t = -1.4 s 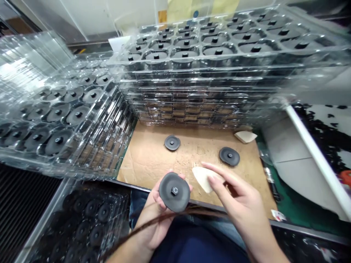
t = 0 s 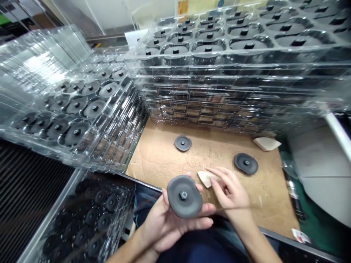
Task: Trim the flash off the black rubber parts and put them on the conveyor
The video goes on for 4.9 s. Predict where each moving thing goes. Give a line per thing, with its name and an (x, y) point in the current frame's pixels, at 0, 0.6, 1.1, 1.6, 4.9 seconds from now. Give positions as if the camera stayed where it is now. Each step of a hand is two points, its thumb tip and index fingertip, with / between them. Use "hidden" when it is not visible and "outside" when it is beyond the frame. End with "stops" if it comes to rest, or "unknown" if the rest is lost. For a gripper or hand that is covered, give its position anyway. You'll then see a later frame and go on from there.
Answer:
black oval rubber part: (184, 196) (195, 210) (196, 225) (208, 234) hidden
left hand: (167, 189)/(186, 172) (199, 231)/(172, 168) (205, 257)/(189, 181) outside/(194, 175) unknown
right hand: (210, 180)/(204, 171) (212, 210)/(207, 199) (208, 234)/(199, 220) (221, 249)/(219, 248) unknown

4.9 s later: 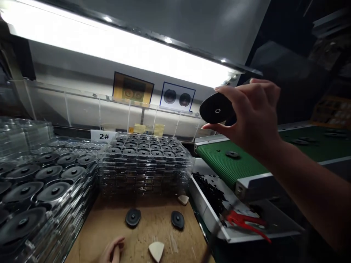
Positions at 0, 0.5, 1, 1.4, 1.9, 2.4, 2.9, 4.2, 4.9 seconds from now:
black oval rubber part: (217, 110) (172, 210) outside (125, 251) (126, 254) (127, 255) (126, 257) (129, 255) (147, 244)
cream triangular sponge pad: (156, 251) (156, 251) (156, 251) (156, 246) (133, 259) (132, 261) (134, 250) outside (148, 245)
right hand: (204, 125)/(216, 90) (179, 224)/(159, 192) outside (157, 254)/(152, 243) (136, 246)/(131, 250) (137, 249)/(131, 251) (137, 248)/(131, 253) (155, 260)/outside (154, 244)/(145, 239)

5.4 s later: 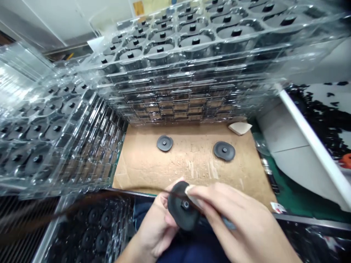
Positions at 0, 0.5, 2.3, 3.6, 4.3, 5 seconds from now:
black oval rubber part: (184, 205) (193, 236) (189, 224) (184, 211) (184, 192) (175, 218)
cream triangular sponge pad: (192, 196) (178, 200) (187, 189) hidden (167, 202) (193, 189)
left hand: (179, 215)/(185, 182) (190, 210)/(205, 212) (192, 218)/(200, 207) (186, 234)/(181, 183) (184, 217)/(182, 187) (178, 221)/(181, 190)
right hand: (200, 204)/(185, 199) (195, 205)/(177, 213) (196, 197)/(182, 194) unknown

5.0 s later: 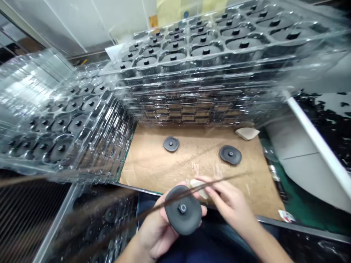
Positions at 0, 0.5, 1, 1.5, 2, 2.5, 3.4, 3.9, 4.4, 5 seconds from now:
black oval rubber part: (183, 210) (185, 219) (188, 230) (183, 197) (178, 199) (178, 213) (182, 229) (181, 204) (184, 193) (173, 215)
cream triangular sponge pad: (199, 188) (194, 198) (201, 187) (206, 180) (166, 216) (199, 171) (170, 202) (228, 220) (166, 199) (194, 190)
right hand: (205, 186)/(194, 178) (197, 206)/(180, 203) (190, 211)/(171, 209) (204, 182)/(196, 173) (188, 221)/(169, 208) (205, 180)/(192, 170) (194, 217)/(173, 206) (222, 217)/(210, 201) (192, 224)/(172, 208) (198, 190)/(190, 182)

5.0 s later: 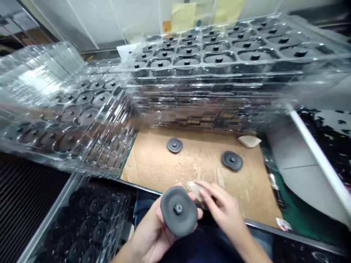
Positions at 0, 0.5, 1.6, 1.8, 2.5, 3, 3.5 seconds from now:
black oval rubber part: (179, 210) (166, 192) (174, 231) (183, 249) (172, 206) (175, 199) (172, 191)
cream triangular sponge pad: (196, 191) (188, 191) (159, 210) (171, 217) (182, 173) stops
left hand: (163, 205)/(179, 187) (154, 188)/(166, 179) (183, 219)/(196, 227) (174, 209)/(188, 209) (154, 194)/(182, 188) (185, 222)/(154, 175) (161, 192)/(170, 201)
right hand: (200, 190)/(192, 183) (192, 188)/(186, 181) (160, 229)/(152, 223) (173, 221)/(163, 228) (196, 189)/(187, 185) (206, 204)/(198, 191) (192, 167)/(190, 186)

